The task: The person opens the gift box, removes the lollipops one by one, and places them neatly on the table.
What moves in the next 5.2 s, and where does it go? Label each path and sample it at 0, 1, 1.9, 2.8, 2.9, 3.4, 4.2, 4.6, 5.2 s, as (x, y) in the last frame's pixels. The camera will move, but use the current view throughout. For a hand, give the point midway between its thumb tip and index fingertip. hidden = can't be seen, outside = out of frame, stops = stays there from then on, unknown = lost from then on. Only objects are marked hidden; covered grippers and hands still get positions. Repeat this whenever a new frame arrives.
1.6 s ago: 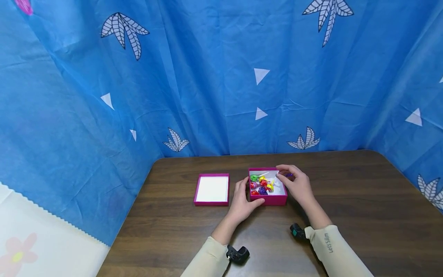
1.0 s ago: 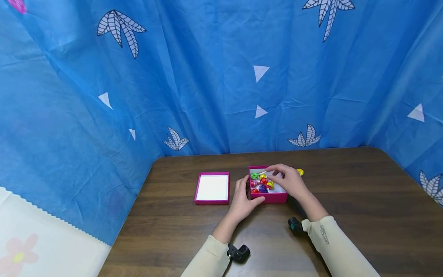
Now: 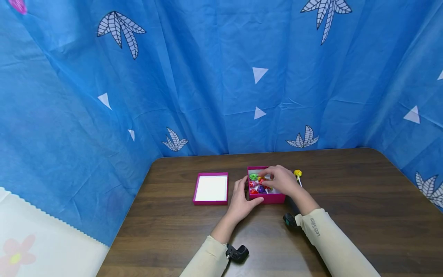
red lollipop: (262, 181) (262, 181) (262, 176) (272, 166) (274, 166) (289, 163) (308, 165) (308, 170) (308, 174)
right hand: (261, 182) (261, 183) (262, 175) (272, 165) (275, 164) (292, 162) (312, 163) (312, 168) (311, 171)

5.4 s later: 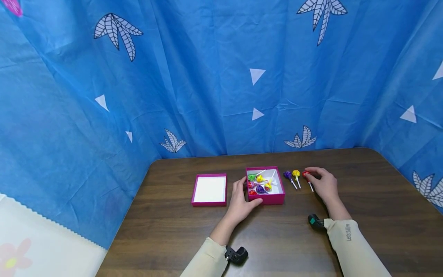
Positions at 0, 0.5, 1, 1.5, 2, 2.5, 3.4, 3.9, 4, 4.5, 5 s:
right hand: (308, 172) (308, 173) (309, 173) (311, 169) (306, 163) (293, 162) (261, 180) (255, 188) (255, 188) (253, 191) (252, 193)

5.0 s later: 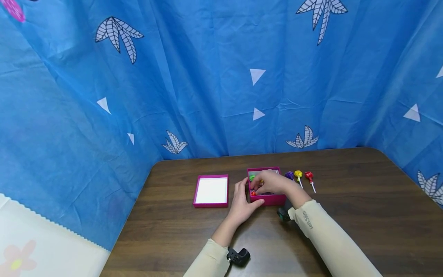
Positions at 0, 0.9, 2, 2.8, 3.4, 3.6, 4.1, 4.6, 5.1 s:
red lollipop: (253, 193) (253, 193) (255, 185) (262, 172) (287, 165) (299, 163) (313, 163) (317, 169) (317, 173)
right hand: (253, 194) (252, 197) (255, 187) (263, 173) (289, 164) (301, 162) (317, 162) (321, 168) (322, 172)

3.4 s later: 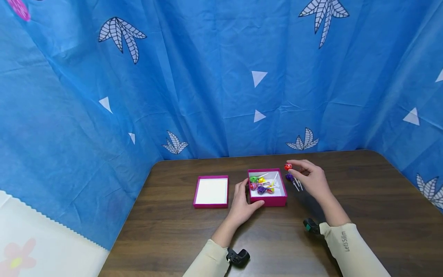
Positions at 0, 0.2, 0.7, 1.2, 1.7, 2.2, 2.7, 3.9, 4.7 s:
red lollipop: (288, 167) (300, 165) (313, 165) (317, 171) (318, 175) stops
right hand: (290, 166) (302, 163) (317, 163) (321, 169) (322, 173) (321, 176) (320, 176) (324, 167) (292, 164)

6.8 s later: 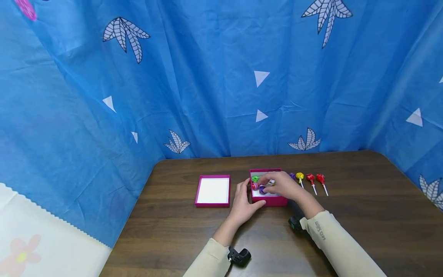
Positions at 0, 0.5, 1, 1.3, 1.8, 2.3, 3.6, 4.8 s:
purple lollipop: (262, 190) (262, 190) (263, 191) (262, 190) (262, 185) (263, 180) (288, 159) (332, 164)
right hand: (261, 189) (261, 191) (261, 192) (261, 191) (262, 186) (263, 182) (289, 160) (336, 162)

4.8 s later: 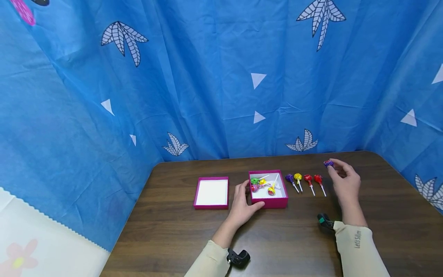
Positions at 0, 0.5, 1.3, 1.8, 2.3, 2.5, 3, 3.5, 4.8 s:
purple lollipop: (329, 164) (330, 173) (327, 178) stops
right hand: (333, 162) (334, 172) (332, 177) (331, 179) (331, 178) (332, 177) (337, 174) (330, 160) (272, 175)

